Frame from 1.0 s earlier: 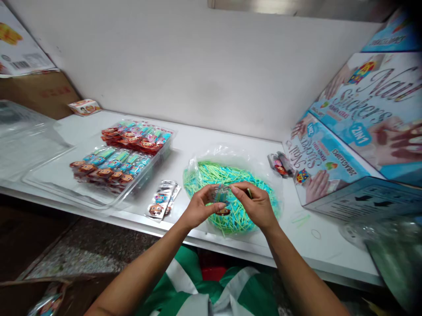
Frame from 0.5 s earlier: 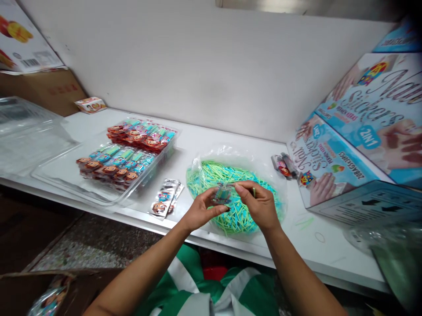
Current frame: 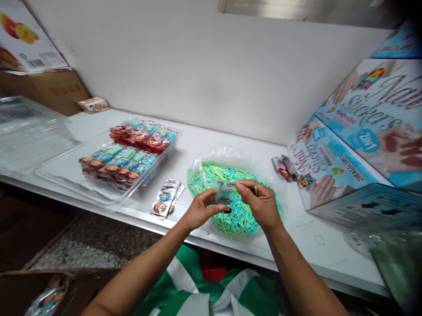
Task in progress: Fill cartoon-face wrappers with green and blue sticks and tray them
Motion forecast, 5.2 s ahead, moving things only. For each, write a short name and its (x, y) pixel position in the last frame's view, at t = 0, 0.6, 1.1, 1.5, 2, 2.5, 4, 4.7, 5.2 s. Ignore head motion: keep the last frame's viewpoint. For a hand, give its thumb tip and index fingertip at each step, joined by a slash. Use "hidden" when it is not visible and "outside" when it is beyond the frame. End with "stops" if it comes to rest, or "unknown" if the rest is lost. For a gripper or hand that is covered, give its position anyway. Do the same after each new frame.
cartoon-face wrapper: (224, 197) (222, 203) (225, 207) (224, 203) (145, 166) (93, 145) hidden hidden hidden
left hand: (225, 208)/(227, 197) (218, 195)/(223, 190) (214, 191)/(225, 188) (220, 197)/(226, 186) (145, 164)/(139, 154) (95, 141)/(83, 137) (170, 185)/(159, 180) (170, 183)/(160, 178) (172, 186)/(162, 179)
right hand: (237, 188)/(234, 186) (228, 191)/(224, 191) (228, 191)/(224, 191) (233, 187)/(230, 186) (234, 183)/(231, 183) (230, 185)/(230, 184) (260, 198)/(257, 202) (254, 213)/(256, 211) (249, 196)/(251, 199)

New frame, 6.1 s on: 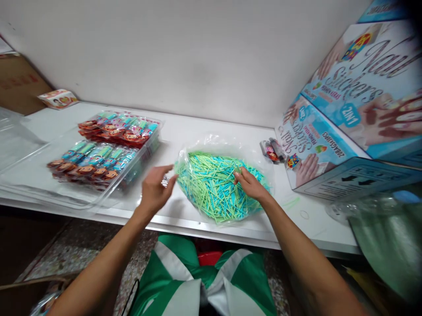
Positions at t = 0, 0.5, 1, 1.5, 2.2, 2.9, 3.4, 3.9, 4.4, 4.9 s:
cartoon-face wrapper: (153, 193) (153, 193) (153, 193) (153, 193) (154, 194) (155, 195) (196, 208) (202, 204) (203, 193) (205, 205)
bunch of green sticks: hidden hidden hidden (227, 175) (245, 176) (230, 180) (207, 186) (214, 187) (216, 190) (217, 195)
left hand: (178, 180)/(177, 170) (210, 226)/(212, 227) (217, 220)/(215, 220) (224, 165)/(227, 154) (165, 172)/(158, 170) (147, 176)/(146, 180) (200, 184)/(198, 185) (209, 189)/(208, 192) (210, 194)/(211, 193) (218, 203)/(219, 203)
right hand: (235, 174)/(235, 180) (232, 188)/(228, 185) (230, 171)/(232, 173) (226, 176)/(223, 179) (239, 177)/(238, 185) (226, 183)/(227, 190) (206, 194)/(209, 200) (215, 194)/(219, 199) (220, 198)/(226, 202) (224, 200)/(216, 192)

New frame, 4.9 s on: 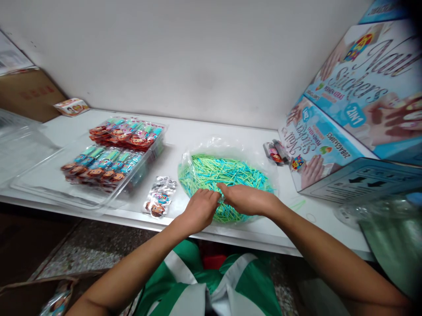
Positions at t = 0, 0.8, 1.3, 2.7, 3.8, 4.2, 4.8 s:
cartoon-face wrapper: (207, 205) (210, 225) (215, 226) (215, 227) (214, 229) (214, 229) (212, 225)
right hand: (227, 202)/(219, 194) (220, 189)/(220, 190) (226, 195)/(226, 196) (227, 191)/(226, 192) (225, 190)/(223, 189) (228, 191)/(227, 193) (226, 184)/(224, 187)

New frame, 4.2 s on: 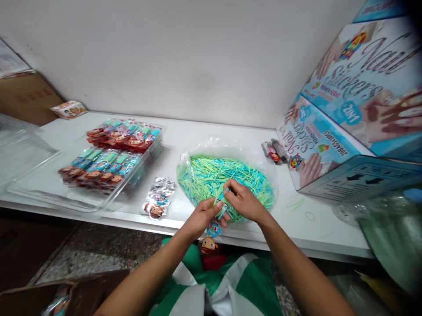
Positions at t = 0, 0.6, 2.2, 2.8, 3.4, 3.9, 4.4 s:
cartoon-face wrapper: (212, 230) (211, 225) (110, 156) (120, 167) hidden hidden hidden
cartoon-face wrapper: (159, 198) (159, 198) (159, 198) (159, 198) (159, 197) (198, 206) (208, 212)
bunch of green sticks: (219, 197) (219, 196) (116, 149) hidden hidden hidden hidden
left hand: (224, 203)/(226, 208) (221, 201)/(223, 207) (118, 154)/(115, 149) (132, 166)/(127, 155) (162, 193)/(153, 194) (189, 196)/(185, 190) (213, 197)/(209, 198)
right hand: (226, 191)/(225, 193) (223, 184)/(222, 188) (230, 182)/(227, 182) (226, 185)/(224, 185) (230, 188)/(226, 193) (204, 202)/(204, 198) (215, 208)/(218, 216)

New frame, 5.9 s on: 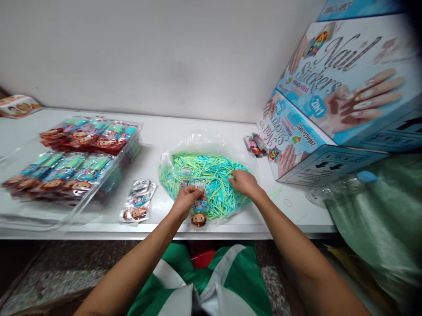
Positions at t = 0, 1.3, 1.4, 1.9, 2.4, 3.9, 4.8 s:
cartoon-face wrapper: (199, 204) (188, 177) (191, 163) (199, 167) (207, 189) (199, 192) (195, 218)
bunch of blue sticks: hidden (220, 173) (212, 176) (214, 180) (216, 179) (210, 188) (210, 198)
left hand: (207, 189)/(203, 192) (196, 162)/(194, 165) (199, 155)/(198, 160) (203, 161)/(204, 163) (208, 174)/(207, 176) (207, 192)/(204, 196) (221, 205)/(219, 209)
right hand: (229, 179)/(232, 179) (220, 175)/(220, 177) (214, 182)/(216, 184) (222, 165)/(216, 173) (212, 183)/(211, 187) (213, 198)/(203, 186) (204, 187)/(198, 180)

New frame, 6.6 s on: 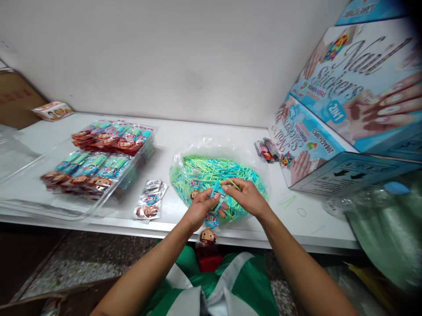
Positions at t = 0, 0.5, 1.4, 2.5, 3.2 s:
cartoon-face wrapper: (212, 220) (212, 222) (212, 222) (211, 223) (208, 212)
bunch of blue sticks: (215, 190) (217, 192) (219, 193) (215, 201) (210, 195)
left hand: (221, 194)/(225, 194) (223, 198)/(229, 195) (222, 197)/(228, 194) (225, 206)/(220, 201) (219, 200)/(216, 192)
right hand: (224, 188)/(222, 188) (223, 187)/(223, 189) (226, 187)/(227, 192) (233, 172)/(231, 172) (225, 192)/(225, 178)

